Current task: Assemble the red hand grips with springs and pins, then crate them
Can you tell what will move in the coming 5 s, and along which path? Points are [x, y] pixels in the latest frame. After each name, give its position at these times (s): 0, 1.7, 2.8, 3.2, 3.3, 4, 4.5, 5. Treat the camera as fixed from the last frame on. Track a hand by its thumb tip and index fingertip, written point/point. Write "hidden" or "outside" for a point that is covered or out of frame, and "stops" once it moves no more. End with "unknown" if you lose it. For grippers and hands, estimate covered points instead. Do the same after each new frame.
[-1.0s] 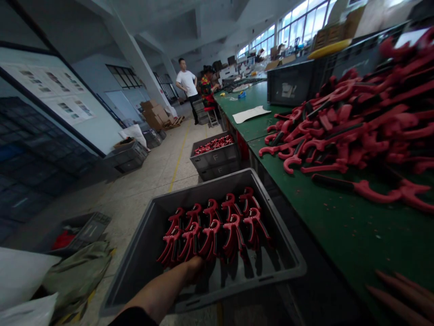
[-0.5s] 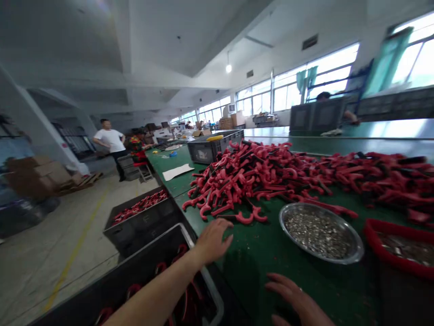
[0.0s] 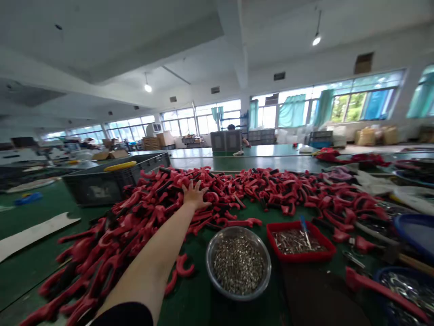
red and black hand grip handle: hidden [300, 213] [337, 221] outside outside outside [363, 314] [389, 325]
steel bowl of pins: [238, 263] [238, 263] [238, 263] [238, 263] [238, 261] [256, 256] stops
left hand: [210, 205]/[206, 190] [286, 221]/[283, 217] [321, 273]/[316, 257] [274, 250]/[262, 227] [253, 257]/[238, 230] [250, 245]/[245, 239] [352, 292]/[359, 299] outside/[403, 322]

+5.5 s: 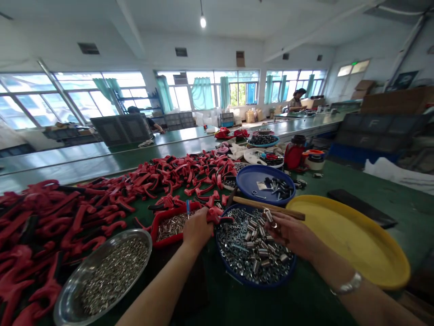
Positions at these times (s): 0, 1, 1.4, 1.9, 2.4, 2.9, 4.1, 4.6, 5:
red and black hand grip handle: [212, 218] [226, 231] [222, 262] [214, 276] [217, 303] [211, 315] [216, 281] [214, 274] [202, 275]
steel coil spring: [269, 217] [263, 232] [238, 244] [225, 254] [216, 260] [220, 256] [214, 250] [211, 253] [203, 256]
left hand: [213, 222]/[214, 219] [240, 225]/[236, 227] [231, 241]/[231, 247] [221, 253]/[222, 257] [226, 272]/[227, 280] [227, 299]/[221, 298] [213, 250]/[221, 262] [215, 252]/[221, 263] [200, 255]/[207, 261]
right hand: [272, 216]/[266, 215] [263, 230]/[261, 228] [241, 241]/[240, 236] [232, 247]/[233, 246] [215, 257]/[214, 251] [215, 263]/[218, 261] [221, 255]/[214, 246] [221, 263]/[217, 259] [256, 179]/[257, 175]

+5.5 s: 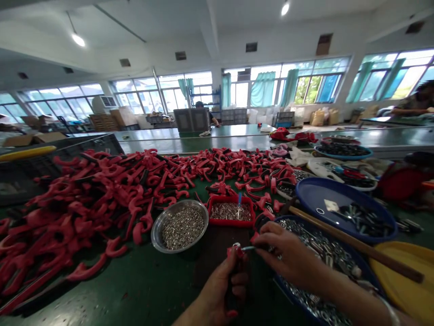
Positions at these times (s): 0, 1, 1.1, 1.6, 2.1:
red and black hand grip handle: [234, 275] [209, 278] [213, 276] [219, 275] [223, 276]
steel coil spring: [237, 247] [213, 244] [214, 242] [218, 249] [220, 251]
bolt with black knob: [254, 248] [214, 275] [220, 275] [235, 263] [237, 268]
left hand: [233, 247]/[241, 255] [207, 282]/[219, 277] [216, 273]/[225, 270] [229, 259]/[230, 266] [239, 275]/[234, 269]
right hand: [265, 244]/[258, 244] [226, 306]/[214, 290] [223, 297]/[222, 273] [233, 262]/[239, 272] [234, 261]/[237, 284]

